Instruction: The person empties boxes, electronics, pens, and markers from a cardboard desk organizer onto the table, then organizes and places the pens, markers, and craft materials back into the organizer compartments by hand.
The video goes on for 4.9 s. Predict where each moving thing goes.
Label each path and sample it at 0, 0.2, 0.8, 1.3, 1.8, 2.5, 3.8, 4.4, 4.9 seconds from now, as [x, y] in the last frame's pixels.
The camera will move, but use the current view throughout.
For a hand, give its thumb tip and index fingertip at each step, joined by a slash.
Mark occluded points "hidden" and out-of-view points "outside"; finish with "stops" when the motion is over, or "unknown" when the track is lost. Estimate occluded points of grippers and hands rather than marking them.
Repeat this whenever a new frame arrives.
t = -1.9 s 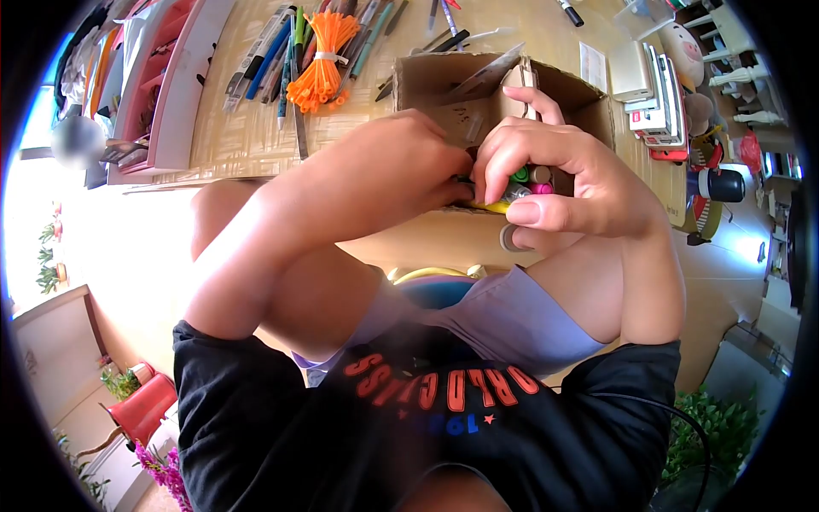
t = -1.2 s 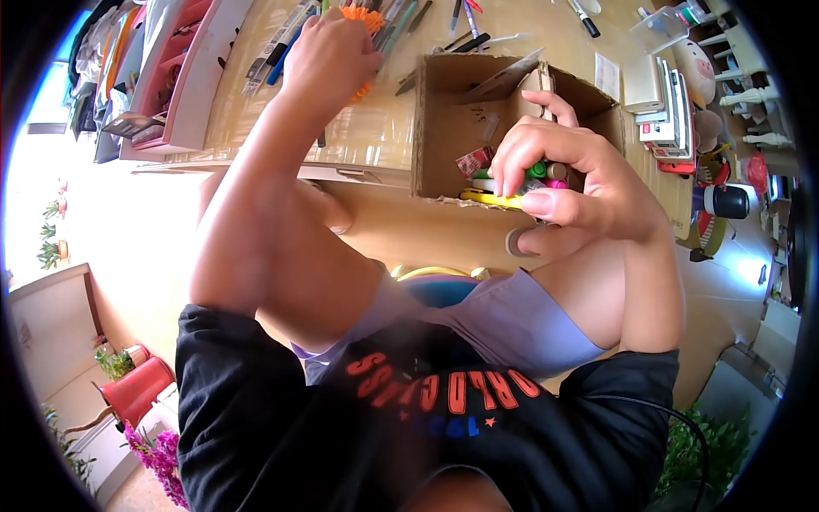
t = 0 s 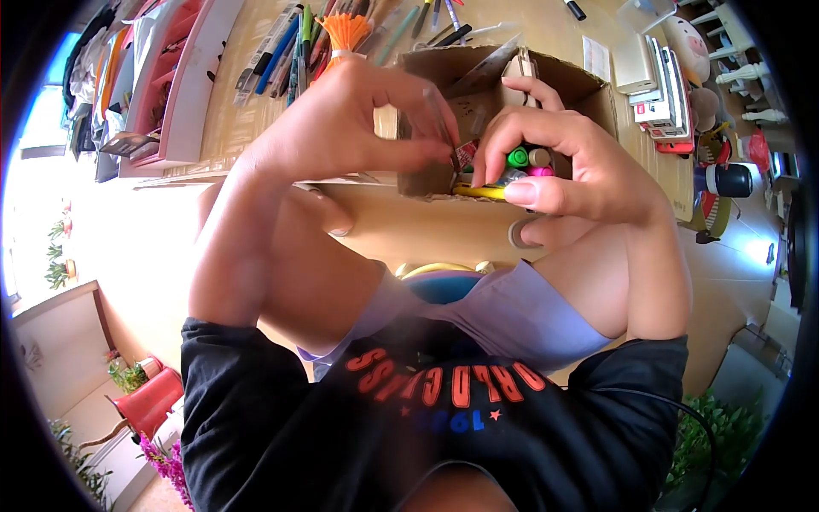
bundle of orange ties: [343, 45] [343, 45] [343, 45] [343, 45] [342, 61] [388, 23] [515, 63] [508, 62] [498, 64]
thin black pen: [444, 133] [464, 181] [467, 185] [464, 178] stops
left hand: [430, 153]/[438, 140] [438, 185]/[448, 173] [454, 181]/[442, 178] [394, 54]/[403, 54] [354, 47]/[317, 58] outside [480, 91]/[485, 36] [477, 90]/[477, 52] [474, 90]/[477, 45]
right hand: [514, 202]/[507, 179] [512, 198]/[507, 176] [513, 201]/[501, 187] [512, 202]/[500, 183] [512, 199]/[503, 180] [510, 205]/[498, 179] [505, 201]/[494, 171] [510, 203]/[501, 176] [571, 137]/[492, 157]

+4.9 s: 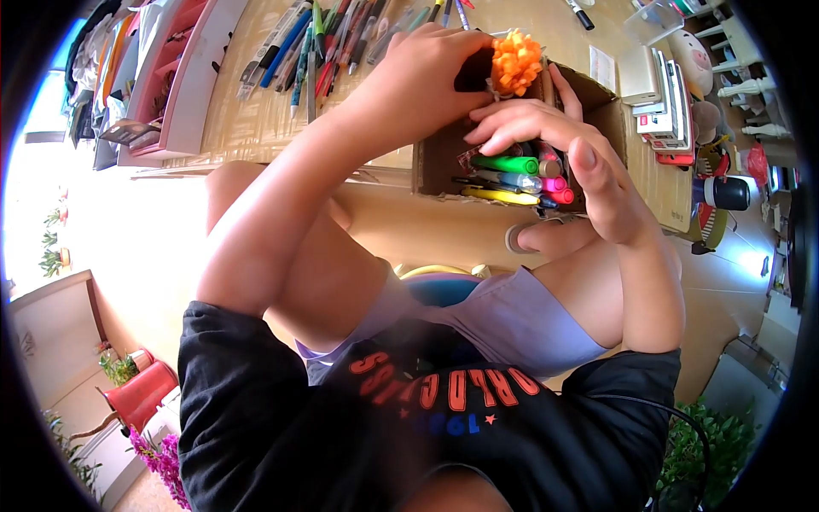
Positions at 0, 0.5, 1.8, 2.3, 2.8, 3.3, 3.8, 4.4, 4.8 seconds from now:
bundle of orange ties: [512, 70] [510, 72] [534, 79] [524, 80] [523, 77] [523, 74] [515, 78] [511, 77] [516, 82]
clear marker with black tip: [388, 37] hidden [411, 32] [399, 78] [484, 120] [519, 186] [511, 192] stops
light teal pen: [401, 43] [401, 43] [401, 43] [401, 43] [401, 43] [401, 43] [405, 35] [410, 26] [410, 18]
left hand: [484, 94]/[489, 49] [474, 81]/[483, 35] [415, 54]/[419, 43] [348, 57]/[373, 38] [479, 175]/[483, 126] [487, 206]/[492, 169] [441, 51]/[418, 75] [406, 43]/[390, 41] outside
right hand: [586, 147]/[501, 161] [569, 171]/[503, 172] [596, 188]/[505, 163] [578, 161]/[510, 167] [572, 161]/[510, 163] [572, 168]/[516, 157] [525, 188]/[514, 169] stops

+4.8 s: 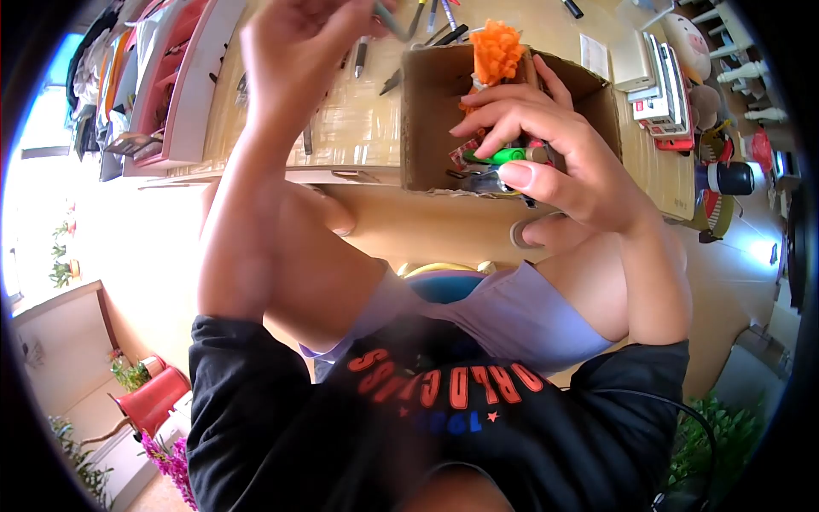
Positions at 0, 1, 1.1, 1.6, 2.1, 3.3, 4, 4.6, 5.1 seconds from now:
clear marker with black tip: [486, 183] [486, 183] [486, 183] [486, 183] [498, 187] [505, 154] [490, 171] [498, 163] [507, 157]
light teal pen: [386, 19] [475, 183] [474, 183] [474, 182] [477, 192] [491, 196] [489, 196] [484, 186] [487, 182]
bunch of colored markers: [512, 166] [520, 170] [520, 170] [520, 170] [519, 175] [520, 166] [518, 164] [522, 160] [527, 156]
left hand: outside [443, 195]/[448, 176] [445, 198]/[448, 178] [452, 215]/[454, 176] [445, 195]/[456, 175] [452, 173]/[452, 155] [442, 172]/[455, 158] [446, 148]/[456, 137] [424, 61]/[520, 118]
right hand: [510, 181]/[496, 161] [533, 146]/[486, 146] [556, 140]/[478, 129] [549, 144]/[480, 139] [542, 149]/[472, 123] [529, 122]/[502, 140] [503, 225]/[484, 141] [502, 197]/[497, 155] [496, 191]/[491, 147]

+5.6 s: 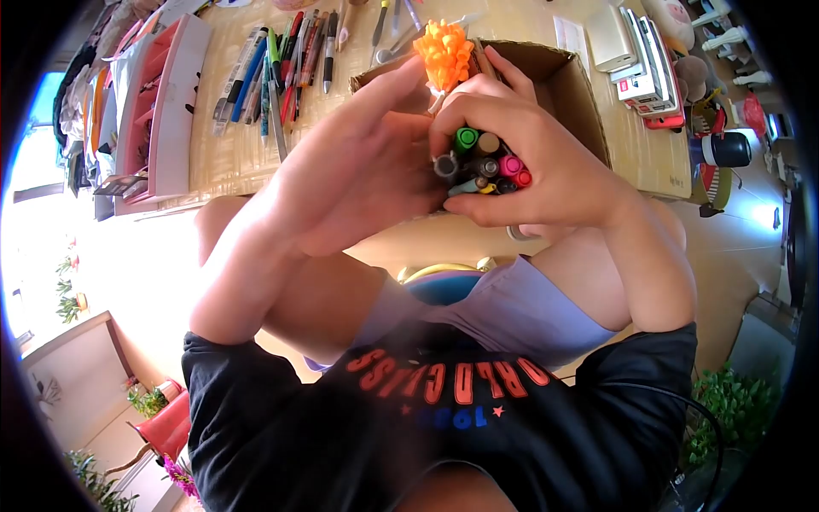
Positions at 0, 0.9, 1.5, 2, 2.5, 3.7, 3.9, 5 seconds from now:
clear marker with black tip: [447, 165] [438, 147] [456, 160] [461, 196] [462, 179] [476, 188] [458, 191] [477, 192]
light teal pen: [465, 187] [467, 198] [475, 204] [465, 205] [474, 205] [481, 204] stops
bunch of colored markers: [486, 161] [484, 165] [492, 170] [488, 177] stops
left hand: [398, 57]/[494, 140] [467, 170]/[481, 146] [443, 200]/[442, 182] [416, 204]/[444, 159] [427, 199]/[421, 180] [435, 201]/[438, 183] [420, 184]/[428, 172] [445, 189]/[408, 193]
right hand: [458, 202]/[444, 151] [477, 216]/[437, 123] [496, 224]/[447, 149] [484, 246]/[439, 151] [484, 164]/[445, 147] [484, 142]/[464, 146] [494, 124]/[466, 149] [497, 251]/[429, 133]

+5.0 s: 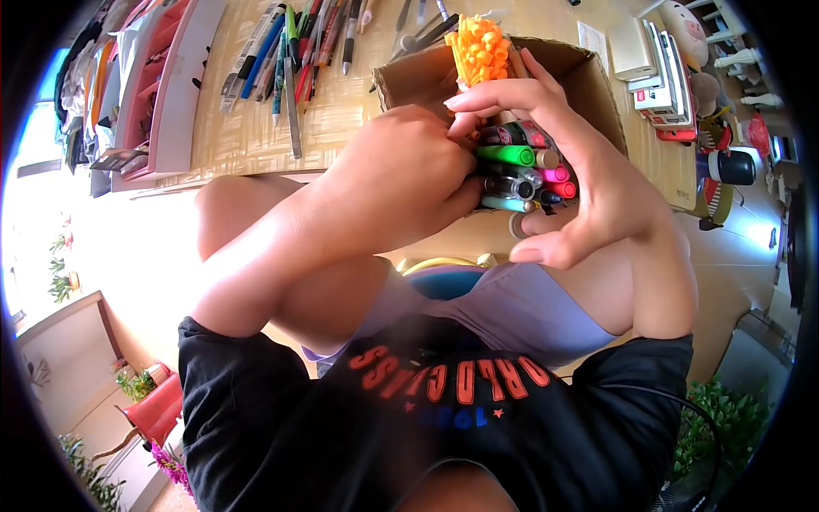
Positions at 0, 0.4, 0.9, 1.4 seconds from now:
left hand: [469, 181]/[429, 182] [464, 189]/[453, 171] stops
right hand: [526, 248]/[468, 122] [513, 219]/[502, 171] [508, 221]/[502, 152] [512, 224]/[504, 160]

